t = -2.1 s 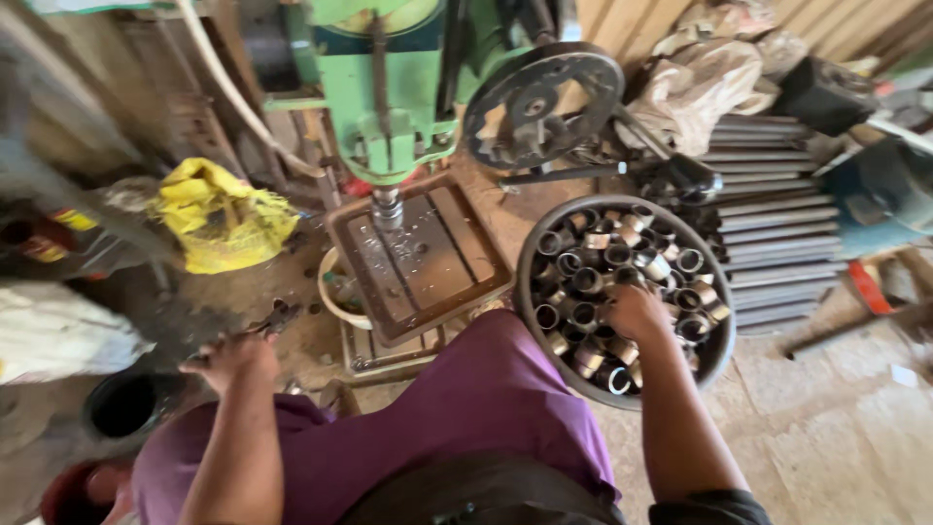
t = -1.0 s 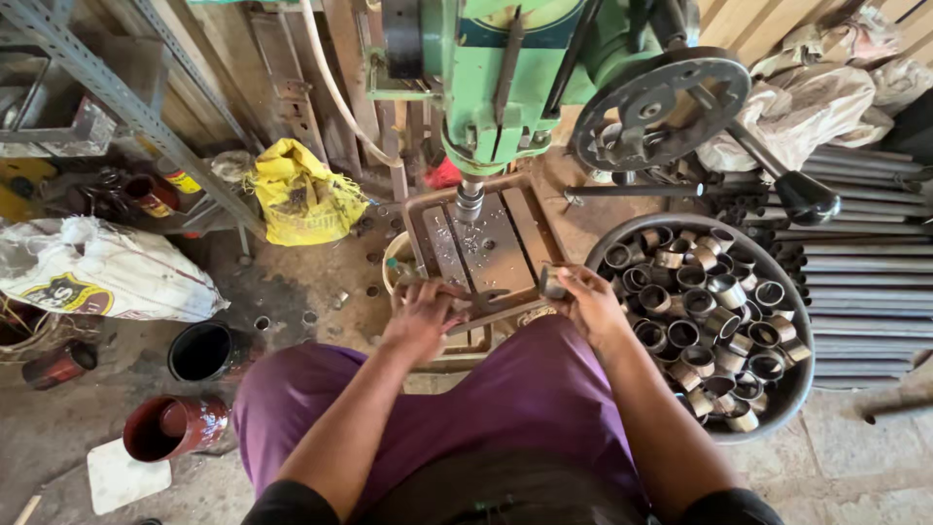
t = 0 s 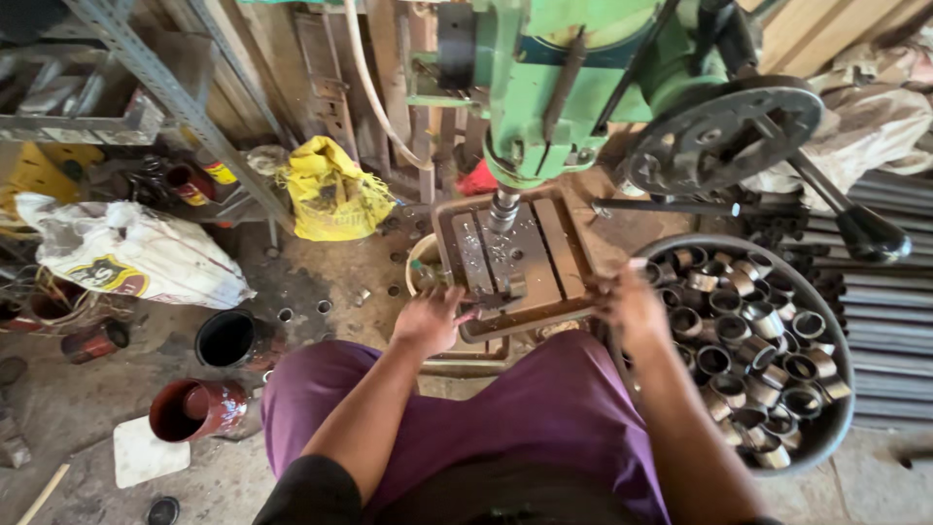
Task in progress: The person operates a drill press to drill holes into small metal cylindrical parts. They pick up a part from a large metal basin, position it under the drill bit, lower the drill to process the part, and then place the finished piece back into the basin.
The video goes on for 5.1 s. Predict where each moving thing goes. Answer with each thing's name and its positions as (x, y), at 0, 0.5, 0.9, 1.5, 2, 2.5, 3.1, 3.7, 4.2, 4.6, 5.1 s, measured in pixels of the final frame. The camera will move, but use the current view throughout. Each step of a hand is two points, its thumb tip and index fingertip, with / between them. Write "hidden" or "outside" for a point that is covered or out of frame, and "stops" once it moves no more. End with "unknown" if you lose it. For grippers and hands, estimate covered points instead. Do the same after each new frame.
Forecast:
metal pliers: (483, 303) (456, 272) stops
short steel pipe sleeve: (512, 287) (483, 254) stops
drill press feed wheel with lever: (723, 139) (731, 144) (730, 139) (732, 144) (730, 142) (735, 140) (739, 140) (742, 149) (724, 152) (716, 142) (721, 141)
left hand: (471, 313)/(459, 291) (450, 282)/(435, 264) (449, 285)/(436, 268) (447, 284)/(433, 267) stops
right hand: (628, 261)/(604, 269) (821, 190)/(800, 177) (756, 211)/(751, 218) (709, 216)/(707, 210) (705, 212)/(704, 207) (698, 207)/(699, 202) (711, 196)/(692, 222) outside (734, 203)/(723, 170) (714, 208)/(726, 194) (698, 202)/(704, 200)

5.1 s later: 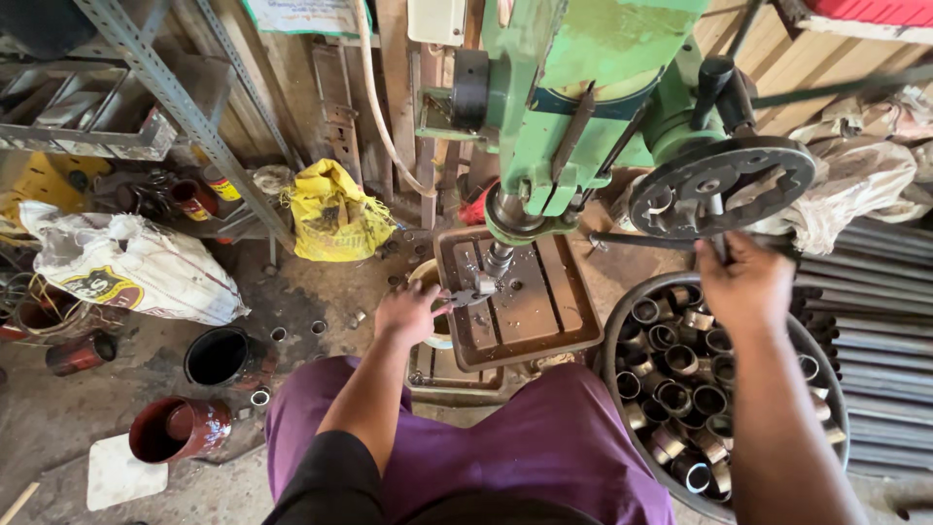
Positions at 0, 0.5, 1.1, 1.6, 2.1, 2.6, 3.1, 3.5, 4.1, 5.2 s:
metal pliers: (461, 299) (460, 299) (432, 297) (350, 311) (353, 310) (492, 329) (513, 343) (464, 306) (460, 299) (464, 297)
short steel pipe sleeve: (484, 284) (482, 281) (457, 277) (372, 300) hidden hidden hidden hidden hidden hidden
short steel pipe sleeve: hidden hidden hidden hidden (661, 358) (603, 339) (552, 335) (490, 289) stops
left hand: (445, 306)/(433, 291) (449, 309)/(435, 299) (404, 319)/(407, 294) (360, 333)/(341, 310) (363, 322)/(339, 311) (474, 342)/(470, 322) (490, 356)/(498, 337) (452, 317)/(442, 295) (450, 308)/(437, 290) (453, 307)/(439, 291)
right hand: (698, 242)/(703, 240) (804, 268)/(885, 253) (750, 310)/(789, 284) (682, 402)/(673, 385) (684, 358)/(682, 355) (621, 330)/(605, 326) (574, 314)/(565, 318) (876, 240)/(824, 221) (744, 255)/(734, 244) (707, 239)/(716, 231)

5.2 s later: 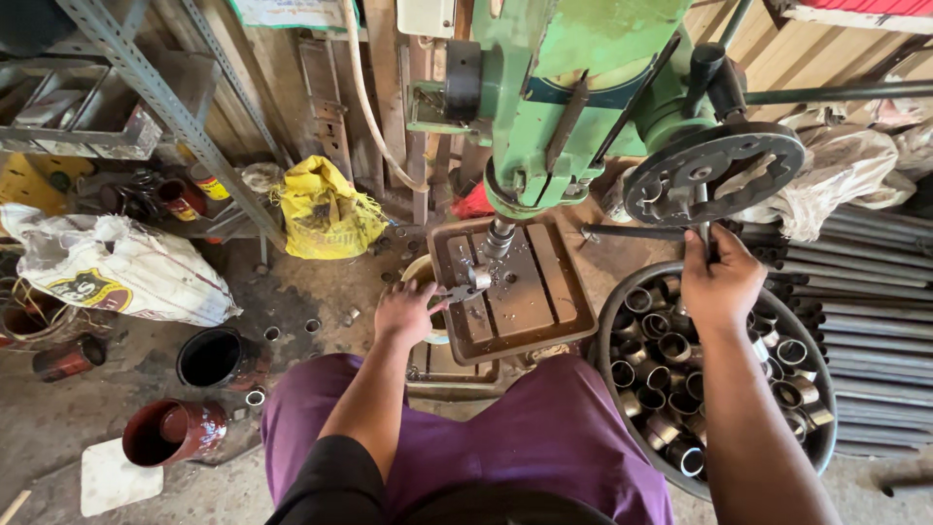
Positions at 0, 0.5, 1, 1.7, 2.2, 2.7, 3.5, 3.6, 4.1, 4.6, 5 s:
metal pliers: (456, 295) (455, 294) (456, 292) (455, 295) (454, 295) (451, 294) (459, 295) (456, 296) (436, 297) (364, 304) (323, 315)
short steel pipe sleeve: (480, 279) (479, 278) (479, 277) (480, 281) (477, 281) (474, 278) (482, 279) (479, 279) (461, 279) hidden hidden
left hand: (446, 304)/(431, 289) (444, 302)/(435, 288) (443, 302)/(432, 284) (439, 307)/(430, 292) (442, 306)/(429, 290) (436, 305)/(426, 289) (446, 308)/(433, 294) (447, 309)/(431, 299) (416, 333)/(409, 297) (369, 323)/(352, 317) (340, 332)/(306, 313)
right hand: (692, 232)/(701, 223) (688, 229)/(695, 222) (686, 227)/(692, 219) (872, 25)/(769, 6) (753, 222)/(739, 217) (705, 238)/(712, 217) (874, 252)/(877, 207) (823, 254)/(880, 215) (724, 259)/(763, 227) (665, 316)/(679, 298) (687, 356)/(691, 341)

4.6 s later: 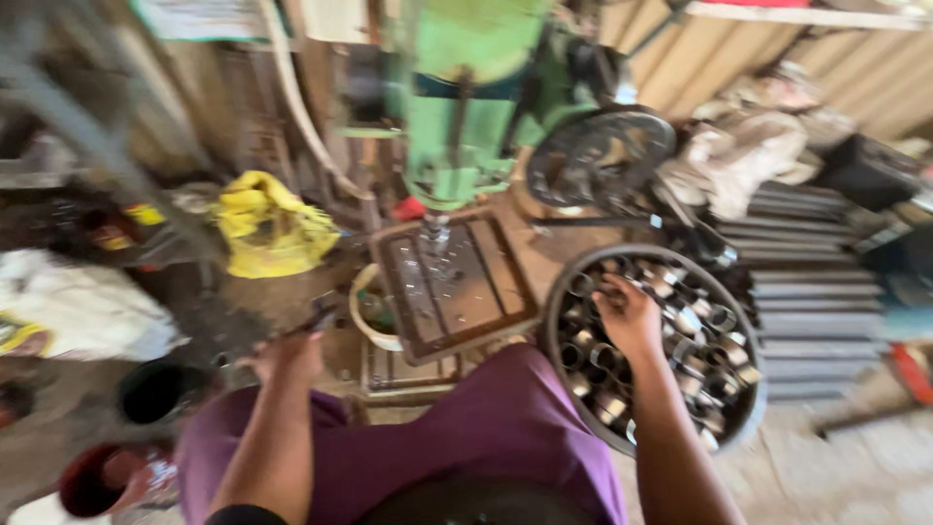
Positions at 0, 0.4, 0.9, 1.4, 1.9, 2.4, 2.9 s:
metal pliers: (311, 321) (268, 337) (411, 321) (483, 330) (425, 314) (405, 300) (401, 304)
short steel pipe sleeve: hidden hidden (598, 316) (523, 316) (453, 293) (425, 280) (422, 284)
left hand: (317, 340)/(299, 336) (287, 352)/(250, 337) (387, 357)/(404, 335) (452, 351)/(464, 326) (404, 336)/(406, 324) (392, 313)/(383, 297) (388, 319)/(372, 300)
right hand: (597, 297)/(608, 278) (623, 332)/(625, 317) (597, 316)/(596, 310) (530, 313)/(520, 303) (548, 296)/(546, 292) (686, 187)/(689, 158) (642, 224)/(641, 191)

